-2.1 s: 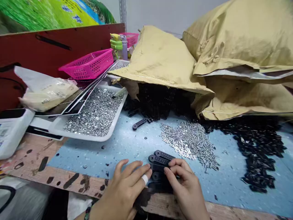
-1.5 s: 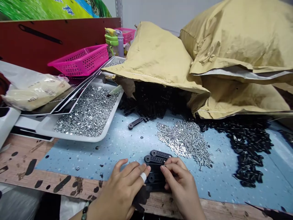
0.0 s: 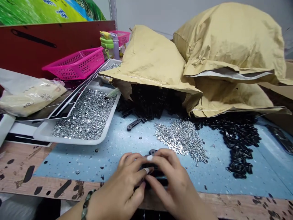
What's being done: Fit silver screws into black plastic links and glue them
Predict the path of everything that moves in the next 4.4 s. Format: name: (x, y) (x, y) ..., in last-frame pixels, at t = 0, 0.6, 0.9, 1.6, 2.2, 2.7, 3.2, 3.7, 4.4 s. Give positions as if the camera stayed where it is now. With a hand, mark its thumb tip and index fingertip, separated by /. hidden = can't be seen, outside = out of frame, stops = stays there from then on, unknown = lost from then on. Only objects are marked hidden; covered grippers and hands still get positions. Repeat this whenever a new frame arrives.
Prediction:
black adhesive strip: hidden hidden hidden hidden hidden (150, 155) (157, 155) (168, 146) (162, 152)
left hand: (140, 182)/(157, 165) (138, 175)/(151, 161) (136, 176)/(150, 162) (135, 175)/(150, 162) (138, 175)/(153, 161) (144, 169)/(160, 149) (150, 167)/(157, 148) (146, 158)/(154, 143) (150, 167)/(160, 151)
right hand: (154, 173)/(151, 166) (161, 154)/(165, 163) (162, 154)/(166, 164) (163, 153)/(167, 164) (163, 154)/(166, 163) (159, 158)/(157, 147) (157, 158)/(153, 144) (177, 147)/(176, 155) (170, 149)/(171, 157)

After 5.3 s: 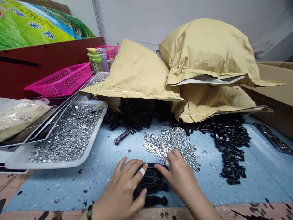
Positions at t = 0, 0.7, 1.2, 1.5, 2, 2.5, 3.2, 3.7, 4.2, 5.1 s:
bunch of black plastic links: (152, 184) (146, 190) outside (144, 202) (146, 212) (152, 193) (147, 187) stops
left hand: (138, 189)/(150, 165) (144, 201)/(150, 170) outside (131, 200)/(127, 172) (134, 219)/(154, 187) outside/(143, 179) outside outside/(159, 216) outside outside/(139, 215)
right hand: (159, 164)/(165, 166) (158, 199)/(150, 178) (170, 211)/(154, 181) (154, 166)/(154, 181) (145, 206)/(134, 193) (183, 208)/(186, 211) (160, 204)/(157, 207) (160, 198)/(163, 194) unknown

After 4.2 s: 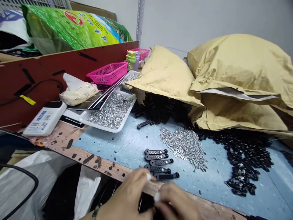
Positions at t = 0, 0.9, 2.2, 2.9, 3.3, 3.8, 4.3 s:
left hand: (147, 204)/(154, 186) (144, 187)/(152, 175) outside outside (179, 210)/(189, 208) (147, 181)/(159, 170) (148, 180)/(157, 167)

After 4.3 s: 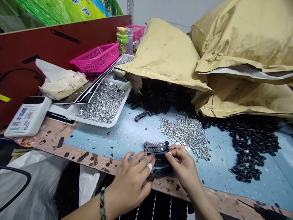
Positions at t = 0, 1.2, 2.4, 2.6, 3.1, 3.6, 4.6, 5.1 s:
bunch of black plastic links: (158, 159) (158, 159) (158, 159) (158, 159) (158, 159) (164, 159) (102, 173) hidden
black plastic link: (141, 116) (141, 116) (141, 116) (141, 116) (141, 116) (141, 116) (141, 116) (139, 138)
left hand: (148, 176)/(157, 162) (139, 166)/(149, 153) (143, 166)/(152, 150) (140, 158)/(147, 142) (145, 160)/(152, 147) (160, 177)/(159, 139) (98, 186)/(101, 156) unknown
right hand: (167, 152)/(168, 159) (159, 146)/(163, 153) (155, 159)/(152, 164) (159, 141)/(159, 144) (154, 142)/(155, 144) (174, 168)/(182, 154) (166, 143)/(167, 131) (157, 136)/(153, 128)

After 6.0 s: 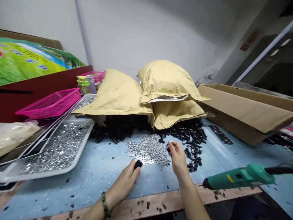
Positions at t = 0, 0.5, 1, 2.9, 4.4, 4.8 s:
black plastic link: (137, 165) (136, 179) (121, 177) (125, 184) stops
black plastic link: hidden hidden hidden hidden (125, 152) (127, 159)
small black plastic end piece: (169, 149) (141, 173) (128, 171) hidden (135, 184) (135, 184)
small black plastic end piece: hidden hidden hidden hidden (149, 143) (136, 155)
left hand: (141, 166)/(140, 167) (141, 178)/(136, 185) (127, 176)/(123, 182) (122, 141)/(114, 132) (131, 152)/(132, 152) (134, 159)/(131, 163)
right hand: (167, 143)/(166, 143) (144, 173)/(144, 171) (138, 179)/(137, 168) (134, 139)/(137, 134) (151, 141)/(149, 139) (138, 156)/(134, 154)

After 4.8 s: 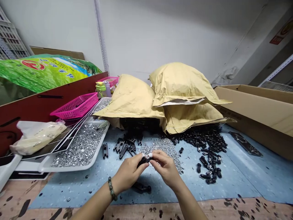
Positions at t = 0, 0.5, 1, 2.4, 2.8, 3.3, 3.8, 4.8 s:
black plastic link: (142, 162) (134, 157) (142, 172) stops
black plastic link: hidden hidden hidden (142, 151) (145, 158) (144, 156) (143, 170) (138, 169)
small black plastic end piece: (150, 159) (142, 155) (150, 175) (149, 179) stops
small black plastic end piece: hidden hidden hidden (162, 146) (150, 156) (151, 154) (150, 173) (147, 173)
left hand: (147, 163)/(145, 166) (138, 158)/(139, 160) (145, 173)/(150, 172) (146, 154)/(146, 154) (150, 161)/(147, 163) (147, 158)/(148, 159) (146, 168)/(150, 170) (142, 148)/(143, 148)
right hand: (151, 160)/(148, 157) (150, 173)/(149, 173) (154, 176)/(151, 171) (164, 148)/(162, 147) (152, 155)/(149, 156) (155, 172)/(157, 171) (154, 172)/(150, 173) (178, 135)/(178, 134)

